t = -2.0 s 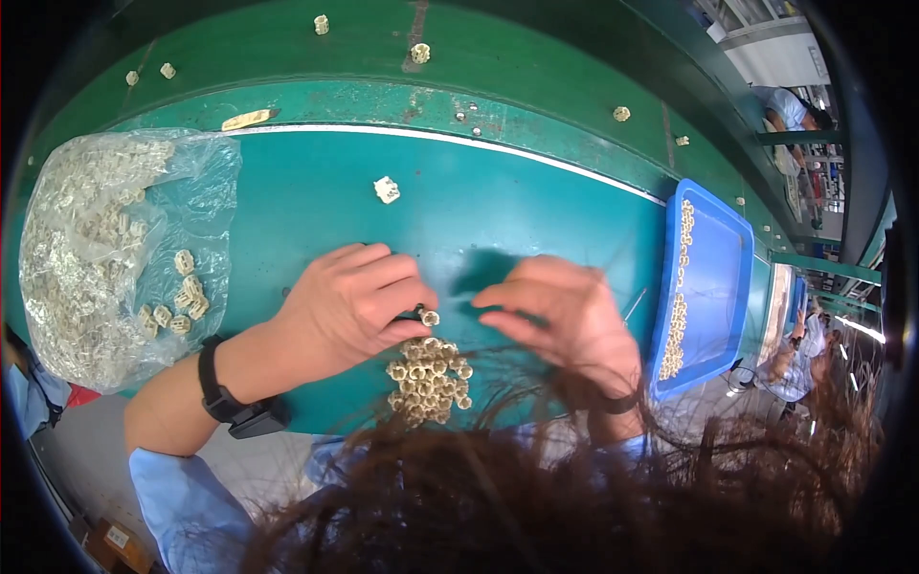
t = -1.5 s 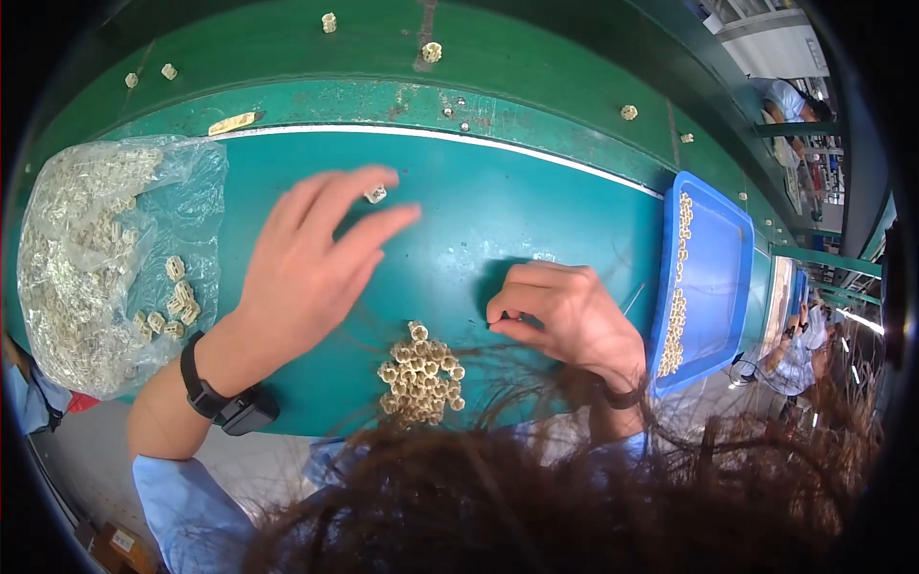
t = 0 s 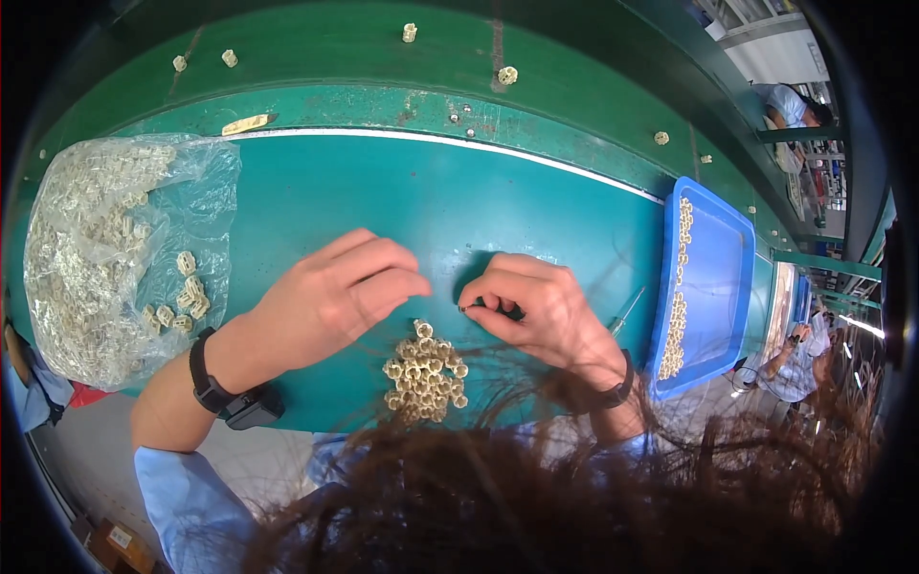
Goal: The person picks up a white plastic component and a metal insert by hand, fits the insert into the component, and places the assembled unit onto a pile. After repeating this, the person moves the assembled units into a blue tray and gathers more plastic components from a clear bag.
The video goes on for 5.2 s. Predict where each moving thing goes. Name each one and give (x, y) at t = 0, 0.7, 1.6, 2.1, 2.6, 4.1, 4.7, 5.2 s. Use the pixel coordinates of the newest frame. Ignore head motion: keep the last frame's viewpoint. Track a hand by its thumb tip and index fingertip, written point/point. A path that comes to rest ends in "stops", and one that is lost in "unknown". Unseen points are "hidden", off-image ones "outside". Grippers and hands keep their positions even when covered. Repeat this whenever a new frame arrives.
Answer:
small metal insert: (461, 309) (461, 310) (464, 318) (456, 319) (430, 312) hidden hidden hidden
handful of assembled white units: (439, 379) (439, 379) (439, 379) (439, 379) (439, 379) (440, 373) (446, 370) (455, 357)
handful of assembled white units: (406, 389) (406, 389) (406, 389) (406, 389) (406, 389) (409, 385) (408, 383) (416, 369)
left hand: (380, 302)/(422, 285) (403, 324)/(430, 311) (408, 328)/(421, 304) (413, 326)/(423, 306) (420, 326)/(421, 308) (383, 261)/(402, 257) (416, 417)/(467, 294) (424, 399)/(465, 288)
right hand: (473, 310)/(472, 302) (470, 317)/(467, 303) (475, 328)/(468, 313) (466, 325)/(464, 311) (441, 324)/(441, 308) (434, 403)/(408, 321) (444, 375)/(440, 318) (448, 367)/(453, 300)

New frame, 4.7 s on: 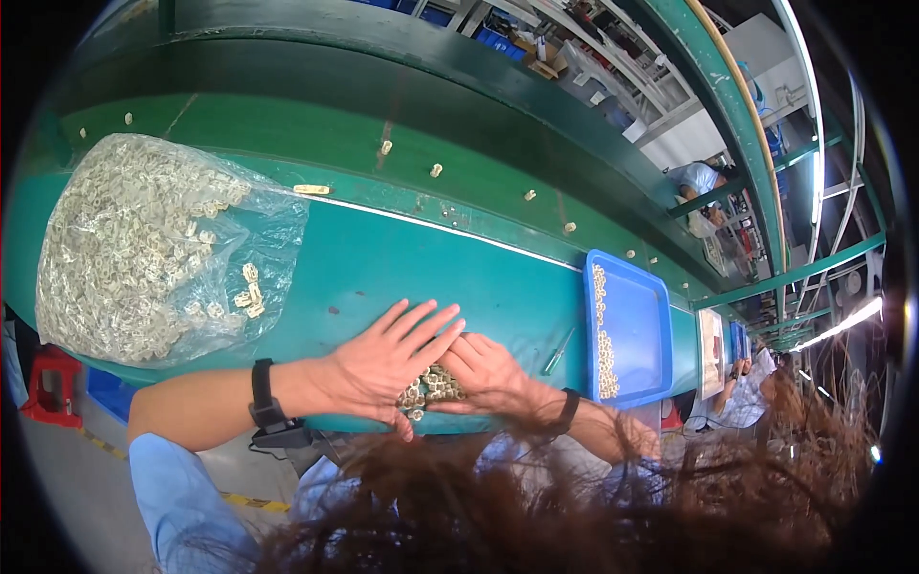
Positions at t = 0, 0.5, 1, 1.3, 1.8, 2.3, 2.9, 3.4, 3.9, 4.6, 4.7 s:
handful of assembled white units: (441, 382) (446, 373) (455, 373) (453, 373) (446, 376) (448, 377) (466, 380) (465, 381) (467, 377) (541, 362) (575, 346)
left hand: (414, 431)/(456, 322) (419, 418)/(454, 319) (426, 393)/(443, 351) (432, 357)/(443, 338) (408, 353)/(418, 343) (419, 362)/(427, 353) (413, 363)/(429, 356) (406, 361)/(422, 354) stops
right hand: (432, 401)/(432, 350) (434, 395)/(441, 336) (443, 403)/(449, 338) (436, 401)/(449, 337) (422, 398)/(443, 349) (429, 401)/(447, 357) (444, 396)/(457, 362) (433, 395)/(448, 357) (435, 386)/(446, 360) (512, 367)/(525, 346) (552, 354)/(565, 335)

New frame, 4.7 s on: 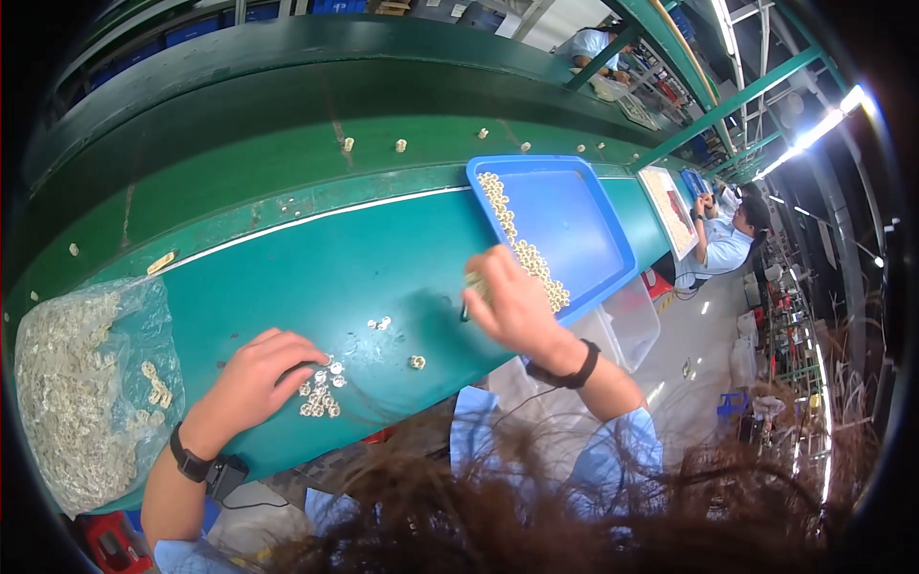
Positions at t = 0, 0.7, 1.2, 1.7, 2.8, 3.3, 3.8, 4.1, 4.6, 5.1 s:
handful of assembled white units: (475, 283) (535, 223) (541, 230) (514, 232) (520, 228) stops
handful of assembled white units: (322, 390) (322, 390) (322, 390) (322, 390) (327, 390) (320, 390) (305, 392) (305, 393) (324, 372) (552, 187)
left hand: (307, 378)/(318, 366) (301, 379)/(313, 369) (303, 381)/(315, 370) (298, 377)/(314, 370) (288, 330)/(302, 320) (291, 328)/(304, 323) (291, 328)/(303, 326) (291, 331)/(301, 330) (286, 333)/(295, 331) (280, 341)/(288, 340)
right hand: (463, 296)/(469, 270) (524, 224)/(532, 215) (543, 207)/(542, 210) (513, 212)/(511, 209) (334, 420)/(320, 340) (316, 408)/(306, 368) (308, 405)/(296, 382) (310, 398)/(297, 384) (335, 376)/(325, 362) (539, 185)/(544, 176)

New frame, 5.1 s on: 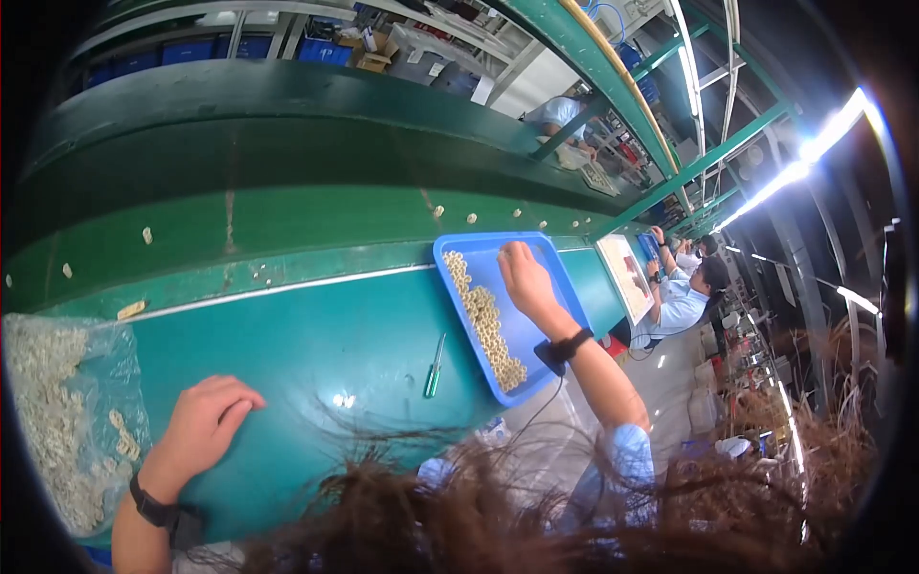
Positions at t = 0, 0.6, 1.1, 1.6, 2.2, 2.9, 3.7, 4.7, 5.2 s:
handful of assembled white units: (510, 263) (491, 277) (465, 276) (461, 280) (462, 274) (461, 265) stops
bunch of white plastic components: hidden hidden hidden hidden hidden hidden (64, 405) (40, 395) (90, 393)
left hand: (246, 407)/(254, 407) (240, 419)/(247, 420) (241, 419)/(248, 419) (242, 421)/(249, 419) (242, 420)/(249, 418) (238, 420)/(244, 418) (89, 430)/(59, 408) (42, 394)/(35, 394) (129, 419)/(88, 377)
right hand: (498, 260)/(503, 251) (492, 257)/(493, 252) (467, 253)/(460, 258) (488, 291)/(480, 291) (466, 257)/(463, 256) (467, 254)/(462, 248) (381, 413)/(366, 386) (350, 436)/(343, 421) (358, 434)/(349, 421)

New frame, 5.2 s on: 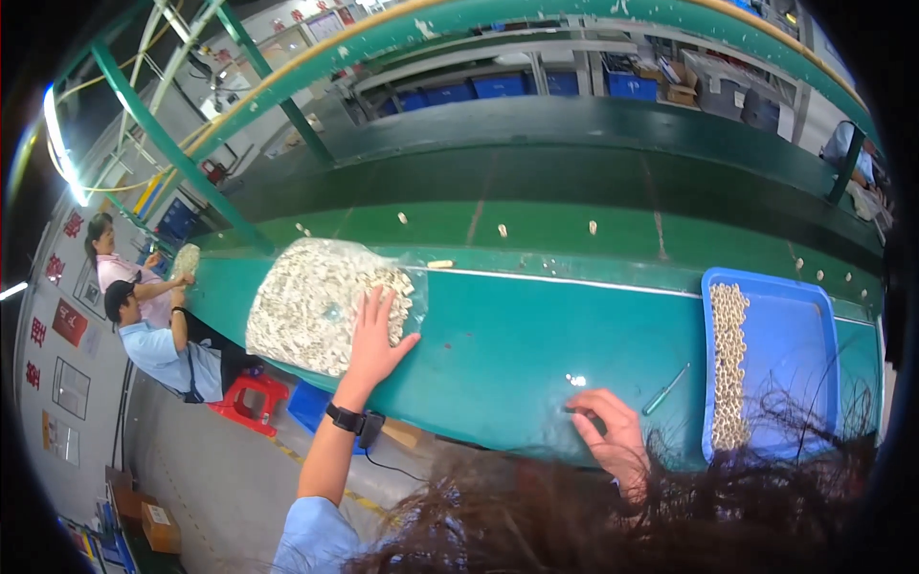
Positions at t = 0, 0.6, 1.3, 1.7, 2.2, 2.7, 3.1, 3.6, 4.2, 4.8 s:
bunch of white plastic components: (385, 306) (398, 312) (467, 325) (467, 328) (489, 317) (521, 339) (512, 328) (503, 321) stops
left hand: (408, 333)/(388, 295) (415, 331)/(414, 304) (466, 353)/(462, 288) (470, 372)/(455, 299) (498, 364)/(512, 281) (525, 385)/(550, 324) (518, 389)/(540, 332) (511, 394)/(521, 366) (509, 382)/(508, 376) (502, 387)/(512, 375)
right hand: (572, 420)/(571, 405) (590, 414)/(587, 409) (605, 409)/(602, 408) (598, 414)/(595, 413) (613, 413)/(611, 408) (598, 398)/(605, 377) (588, 396)/(592, 384) (612, 416)/(616, 407) (603, 400)/(596, 391) (594, 410)/(592, 394)

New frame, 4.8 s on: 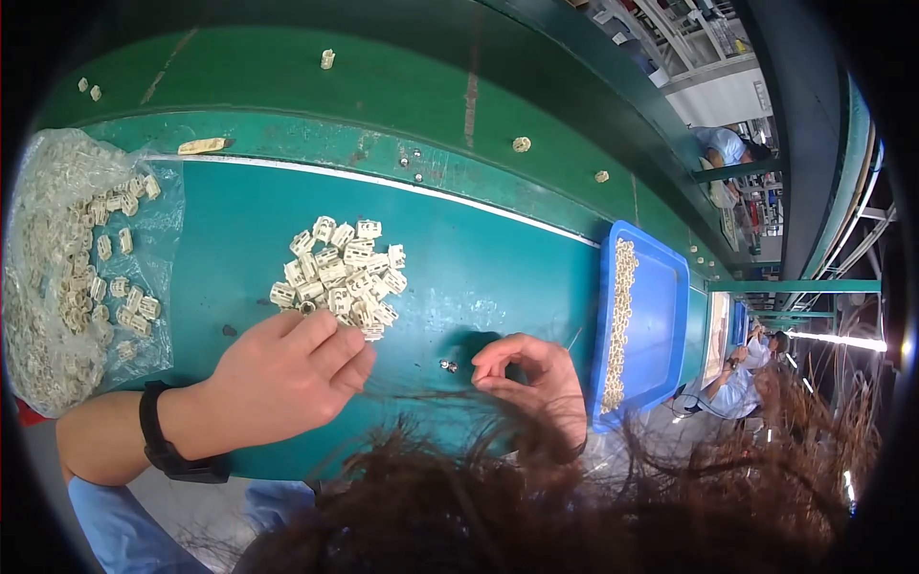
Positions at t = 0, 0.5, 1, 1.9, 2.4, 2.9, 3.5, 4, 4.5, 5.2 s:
white plastic component: hidden hidden hidden (381, 413) (382, 418) (382, 421) (391, 436) (390, 427) stops
small metal insert: hidden (439, 403) (432, 405) (440, 417) (385, 417) (385, 419) hidden hidden hidden hidden
white plastic component: hidden hidden hidden hidden hidden hidden hidden (374, 344) (387, 388) (385, 394)
small metal insert: hidden hidden hidden hidden hidden hidden (446, 362) (427, 371) (426, 375) (424, 384)
left hand: (335, 372)/(349, 351) (357, 410)/(368, 391) (362, 422)/(383, 403) (368, 432)/(369, 410) (365, 426)/(366, 411) (363, 426)/(366, 411) (367, 444)/(386, 429) (350, 355)/(369, 333) (358, 391)/(380, 383) (367, 401)/(370, 394)
right hand: (474, 388)/(472, 369) (443, 406)/(439, 398) (435, 414)/(434, 400) (439, 432)/(440, 417) (388, 439)/(387, 421) (390, 440)/(389, 421) (454, 369)/(455, 354) (434, 376)/(432, 366) (429, 381)/(431, 370) (434, 387)/(434, 370)

